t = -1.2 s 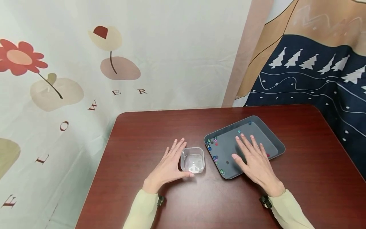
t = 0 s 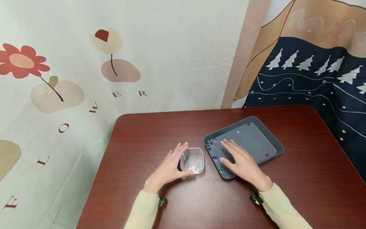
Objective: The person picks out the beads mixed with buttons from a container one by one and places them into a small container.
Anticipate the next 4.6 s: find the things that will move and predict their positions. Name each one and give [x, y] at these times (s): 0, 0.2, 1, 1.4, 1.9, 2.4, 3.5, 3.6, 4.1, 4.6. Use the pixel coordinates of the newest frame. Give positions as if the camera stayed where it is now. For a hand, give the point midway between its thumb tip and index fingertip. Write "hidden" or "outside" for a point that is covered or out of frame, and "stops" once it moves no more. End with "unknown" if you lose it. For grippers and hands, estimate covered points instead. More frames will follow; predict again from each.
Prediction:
blue glass bead: [214, 158] [214, 158] [214, 158] [216, 158] [217, 155] [214, 154] [196, 163] [197, 163] [200, 166] [200, 166]
right hand: [216, 152] [212, 155] [210, 159] [210, 160] [212, 157] [209, 156] [190, 164] [190, 163] [208, 154] [216, 164]

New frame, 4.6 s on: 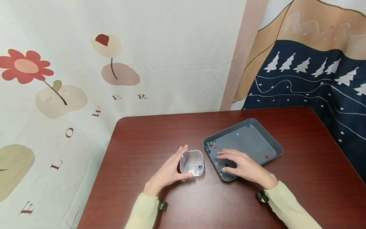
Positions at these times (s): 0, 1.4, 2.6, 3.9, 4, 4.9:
green glass bead: [221, 174] [221, 174] [219, 165] [200, 159] [198, 160] [196, 168]
right hand: [215, 165] [215, 174] [214, 167] [195, 161] [193, 161] [204, 152]

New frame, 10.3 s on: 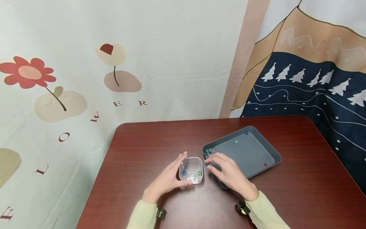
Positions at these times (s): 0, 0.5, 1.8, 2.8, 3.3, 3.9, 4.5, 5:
blue glass bead: [207, 164] [200, 167] [197, 173] stops
right hand: [201, 166] [194, 169] [199, 161] [206, 146] [205, 152] [203, 155] [202, 157] [204, 160]

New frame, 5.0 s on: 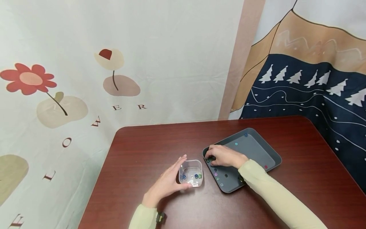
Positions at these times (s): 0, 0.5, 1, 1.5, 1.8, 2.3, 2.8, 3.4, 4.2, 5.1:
amber glass bead: hidden [209, 159] [209, 158] [210, 155] [211, 157] [204, 166] [198, 167] [192, 173] [184, 179] [184, 179]
right hand: [203, 163] [204, 163] [205, 160] [205, 158] [206, 159] [199, 168] [193, 170] [191, 172] [212, 150] [207, 154]

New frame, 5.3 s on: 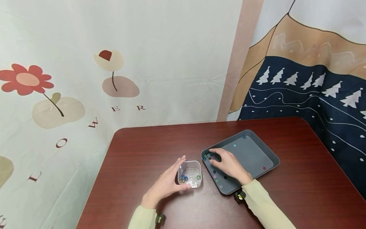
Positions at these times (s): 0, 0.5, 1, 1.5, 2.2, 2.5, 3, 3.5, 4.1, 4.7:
dark glass bead: hidden hidden hidden [209, 162] [210, 162] [211, 159] [208, 160] [201, 164] [196, 172] [194, 178]
right hand: [205, 156] [205, 158] [204, 161] [203, 163] [204, 163] [205, 161] [203, 162] [195, 167] [190, 173] [190, 174]

